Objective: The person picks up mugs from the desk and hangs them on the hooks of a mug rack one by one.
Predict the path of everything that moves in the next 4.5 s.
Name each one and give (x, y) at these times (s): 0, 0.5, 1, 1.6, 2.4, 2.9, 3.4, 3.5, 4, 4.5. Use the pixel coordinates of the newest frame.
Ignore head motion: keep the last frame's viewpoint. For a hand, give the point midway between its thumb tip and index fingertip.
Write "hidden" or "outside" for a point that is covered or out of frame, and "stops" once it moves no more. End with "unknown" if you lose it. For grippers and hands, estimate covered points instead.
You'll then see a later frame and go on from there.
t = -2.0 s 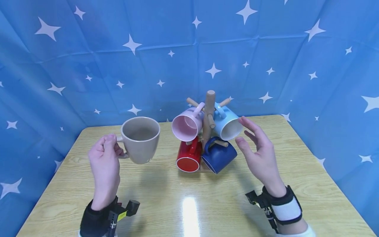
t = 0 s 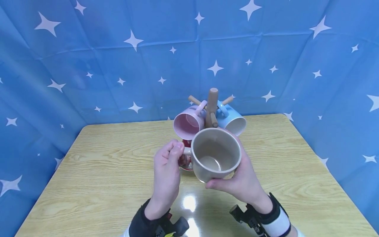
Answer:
large beige mug: (215, 155) (219, 156) (219, 156) (223, 154) (235, 152) (238, 148) (239, 146) (239, 146) (237, 145) (234, 145)
left hand: (183, 151) (188, 151) (189, 151) (190, 145) (188, 103) (206, 93) (214, 92) stops
right hand: (211, 153) (210, 152) (211, 152) (215, 149) (232, 145) (239, 140) (241, 137) (241, 137) (240, 136) (237, 136)

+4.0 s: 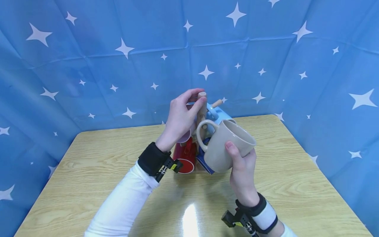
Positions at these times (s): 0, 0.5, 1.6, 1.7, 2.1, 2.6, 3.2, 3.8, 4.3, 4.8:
large beige mug: (227, 145) (223, 146) (216, 144) (215, 144) (213, 143) (212, 142) (211, 141) (209, 142) (207, 142) (205, 143)
left hand: (204, 97) (204, 97) (204, 96) (204, 97) (204, 97) (204, 96) (204, 96) (204, 96) (204, 95) (196, 94)
right hand: (229, 137) (227, 137) (223, 137) (221, 138) (218, 141) (216, 141) (215, 142) (216, 142) (219, 140) (219, 138)

